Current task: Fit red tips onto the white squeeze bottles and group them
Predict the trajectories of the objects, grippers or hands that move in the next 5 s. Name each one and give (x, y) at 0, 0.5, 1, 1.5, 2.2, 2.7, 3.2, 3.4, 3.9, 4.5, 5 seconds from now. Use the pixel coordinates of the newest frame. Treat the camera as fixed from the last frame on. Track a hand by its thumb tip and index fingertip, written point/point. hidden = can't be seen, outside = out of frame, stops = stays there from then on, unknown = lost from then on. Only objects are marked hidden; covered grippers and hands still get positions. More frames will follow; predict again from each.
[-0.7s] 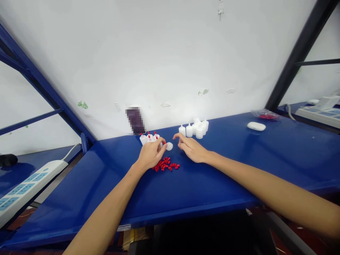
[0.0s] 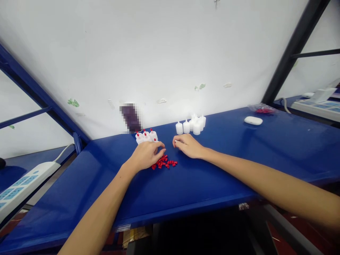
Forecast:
white squeeze bottle: (177, 142) (178, 143) (177, 144) (177, 145) (175, 148) (176, 149) (164, 144) (159, 142) (149, 136) hidden hidden
red bottle tip: hidden hidden hidden hidden (170, 147) hidden hidden hidden (150, 134) hidden hidden
left hand: (165, 150)/(165, 149) (167, 155)/(167, 157) (171, 156)/(168, 158) (169, 158)/(170, 161) (169, 150)/(170, 148) (170, 152)/(172, 150) (171, 154)/(174, 149) (173, 154)/(175, 151) (151, 136)/(153, 132) (154, 138)/(156, 133) (158, 141)/(161, 139)
right hand: (177, 143)/(175, 149) (176, 144)/(176, 149) (176, 146)/(175, 149) (177, 147)/(171, 147) (173, 149)/(173, 151) (171, 152)/(169, 146) (173, 150)/(172, 150) (173, 149)/(171, 150) (179, 139)/(173, 135) (194, 111)/(190, 108) (196, 118)/(193, 119)

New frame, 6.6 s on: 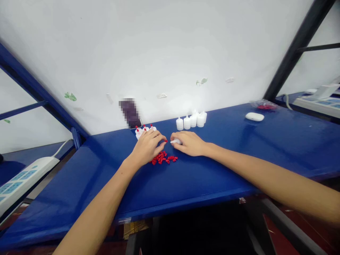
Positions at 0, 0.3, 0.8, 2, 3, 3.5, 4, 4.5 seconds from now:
white squeeze bottle: hidden hidden hidden hidden (185, 134) (176, 138) stops
left hand: (166, 143)/(165, 141) (169, 145)/(168, 145) (173, 145)/(170, 144) (171, 143)/(172, 143) (165, 149)/(166, 152) (168, 153)/(168, 154) (166, 155)/(169, 156) (167, 145)/(172, 144)
right hand: (174, 144)/(172, 142) (174, 145)/(174, 144) (171, 146)/(172, 145) (169, 140)/(174, 148) (177, 132)/(182, 139) (173, 140)/(170, 140) stops

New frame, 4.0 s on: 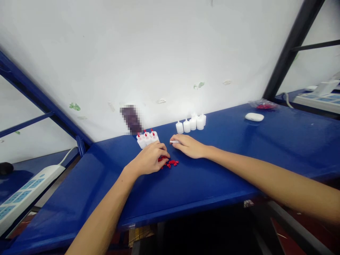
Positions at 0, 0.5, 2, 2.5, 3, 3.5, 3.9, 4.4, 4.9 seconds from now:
white squeeze bottle: (176, 142) (175, 143) hidden (154, 147) hidden hidden hidden hidden hidden
white squeeze bottle: hidden hidden hidden hidden (175, 142) (174, 144) (173, 147) (174, 148) (174, 150)
left hand: (167, 159)/(170, 160) (167, 149)/(173, 148) (174, 153)/(176, 152) (157, 144)/(148, 151) (160, 150)/(161, 150) (165, 147)/(165, 144) (168, 149)/(169, 147) (171, 152)/(177, 146) (169, 149)/(176, 145)
right hand: (173, 144)/(171, 145) (174, 145)/(171, 147) (171, 152)/(172, 150) (174, 139)/(172, 137) (177, 143)/(172, 145) (175, 146)/(171, 148) (174, 149)/(170, 151) (171, 150)/(172, 154) (169, 146)/(168, 145)

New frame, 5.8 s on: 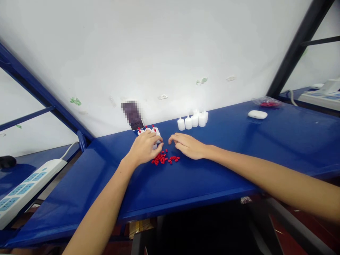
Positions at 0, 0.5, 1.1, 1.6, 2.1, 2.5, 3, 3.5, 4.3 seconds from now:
white squeeze bottle: hidden (177, 142) (176, 140) (177, 138) (178, 146) (178, 145) (180, 147) (142, 135) (144, 138)
left hand: (162, 144)/(162, 142) (168, 149)/(165, 148) (163, 148)/(166, 149) (168, 147)/(169, 147) (174, 141)/(175, 139) (175, 142)/(177, 140) (176, 143)/(178, 140) (149, 131)/(147, 130) (148, 137)/(148, 137)
right hand: (176, 144)/(170, 146) (177, 146)/(170, 140) (175, 141)/(168, 138) (176, 139)/(170, 140) (174, 139)/(176, 148) (173, 139)/(177, 148) (172, 140)/(175, 143) (187, 120)/(183, 113) (185, 117)/(185, 111)

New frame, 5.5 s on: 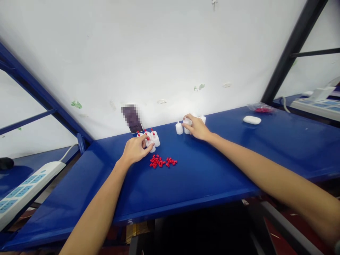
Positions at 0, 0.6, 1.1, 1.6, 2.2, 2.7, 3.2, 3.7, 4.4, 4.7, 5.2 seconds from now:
white squeeze bottle: (188, 126) (185, 134) (182, 141) (177, 144) (175, 143) (175, 147) hidden hidden (157, 146) hidden hidden
white squeeze bottle: hidden hidden hidden hidden hidden hidden hidden hidden (182, 139) (180, 144) (173, 145)
left hand: (153, 144)/(149, 143) (146, 141)/(145, 140) (171, 157)/(173, 155) (176, 164)/(177, 161) (168, 148)/(169, 146) (169, 149)/(171, 147) (171, 151)/(176, 143) (172, 150)/(176, 144) (157, 143)/(160, 142) (157, 153)/(159, 153) (161, 152)/(164, 151)
right hand: (182, 125)/(183, 121) (181, 133)/(183, 130) (178, 138)/(177, 138) (172, 142)/(170, 141) (172, 147)/(172, 149) (173, 151)/(172, 150) (168, 149)/(170, 155) (170, 148)/(174, 154) (171, 144)/(175, 145) (177, 140)/(173, 144) (173, 147)/(168, 148)

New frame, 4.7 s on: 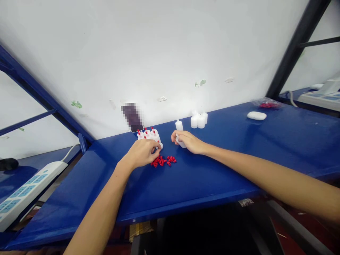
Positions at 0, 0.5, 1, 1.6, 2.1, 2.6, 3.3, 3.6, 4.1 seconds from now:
white squeeze bottle: (181, 142) (174, 143) (179, 148) (167, 141) (160, 144) (160, 145) hidden hidden hidden
red bottle tip: hidden (162, 149) (161, 144) (161, 138) (157, 139) stops
left hand: (157, 151)/(160, 151) (162, 150)/(165, 150) (174, 144)/(174, 143) (162, 139)/(163, 139) (157, 140)/(157, 137) (152, 154)/(155, 155) (165, 146)/(168, 146) (166, 147)/(170, 144) (171, 152)/(175, 151)
right hand: (178, 138)/(174, 142) (174, 145)/(169, 146) (170, 142)/(174, 151) (170, 138)/(168, 138) (171, 145)/(167, 141) (176, 144)/(169, 145) (175, 145)/(169, 147) (174, 146)/(171, 149) (170, 150)/(176, 154)

